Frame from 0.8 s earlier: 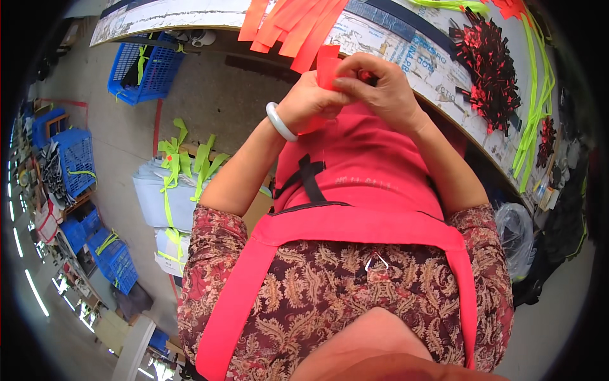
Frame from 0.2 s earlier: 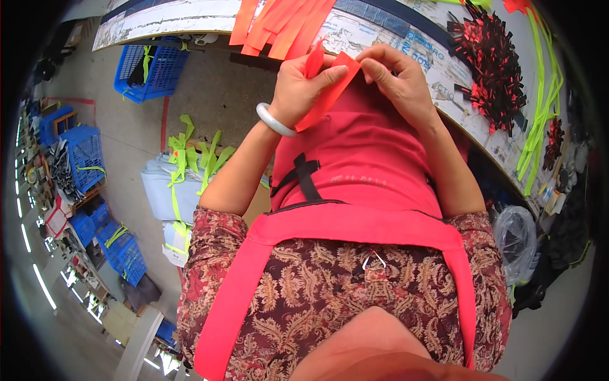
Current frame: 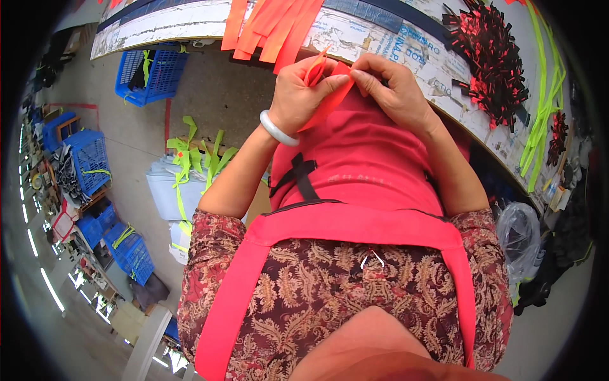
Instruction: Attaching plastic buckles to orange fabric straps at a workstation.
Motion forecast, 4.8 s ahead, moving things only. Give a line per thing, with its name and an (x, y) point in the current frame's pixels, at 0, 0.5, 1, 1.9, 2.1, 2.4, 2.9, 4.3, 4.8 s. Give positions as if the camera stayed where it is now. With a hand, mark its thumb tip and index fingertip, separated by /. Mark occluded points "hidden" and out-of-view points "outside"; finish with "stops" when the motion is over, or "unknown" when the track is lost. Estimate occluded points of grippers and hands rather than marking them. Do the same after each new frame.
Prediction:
orange fabric zipper strips: (330, 90) (338, 101) (339, 92) (350, 100) (336, 89) (339, 92) (322, 85) (342, 100) (342, 99)
orange slider with black pull tab: hidden hidden hidden (373, 111) (378, 105) (373, 106) (364, 97) (376, 115) (373, 113)
left hand: (345, 77)/(345, 71) (354, 88)/(353, 86) (355, 91)/(352, 89) (364, 114)/(370, 109) (358, 100)/(361, 97) (363, 99)/(364, 94) (348, 88)/(351, 80) (357, 101)/(360, 99) (361, 99)/(366, 96)
right hand: (355, 77)/(355, 77) (362, 94)/(361, 92) (361, 92)/(359, 98) (358, 116)/(347, 105) (364, 110)/(353, 101) (365, 108)/(355, 103) (379, 91)/(380, 112) (369, 92)/(370, 97) (367, 89)/(369, 97)

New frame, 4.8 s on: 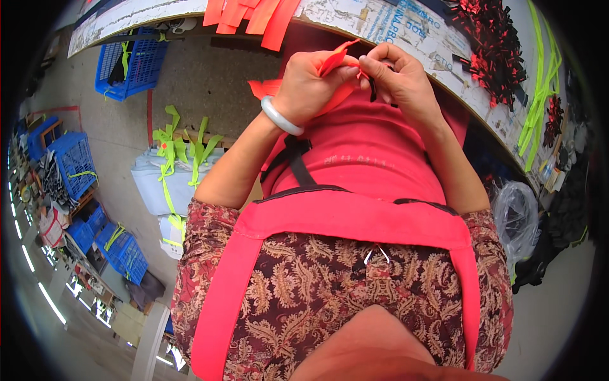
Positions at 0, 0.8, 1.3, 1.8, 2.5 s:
orange fabric zipper strips: (337, 72) (314, 58) (318, 60) (329, 59) (329, 70)
orange slider with black pull tab: (371, 87) (340, 84) (344, 92) (357, 70) hidden
handful of black and orange sliders: (389, 66) (391, 72) (391, 69) (397, 65) (391, 84)
left hand: (357, 72)/(363, 69) (344, 61)/(349, 63) (344, 71)/(350, 71) (350, 61)/(355, 60) (352, 79)/(354, 67)
right hand: (364, 61)/(366, 70) (363, 75)/(362, 75) (364, 80)/(363, 85) (366, 59)/(364, 57) (353, 79)/(358, 66)

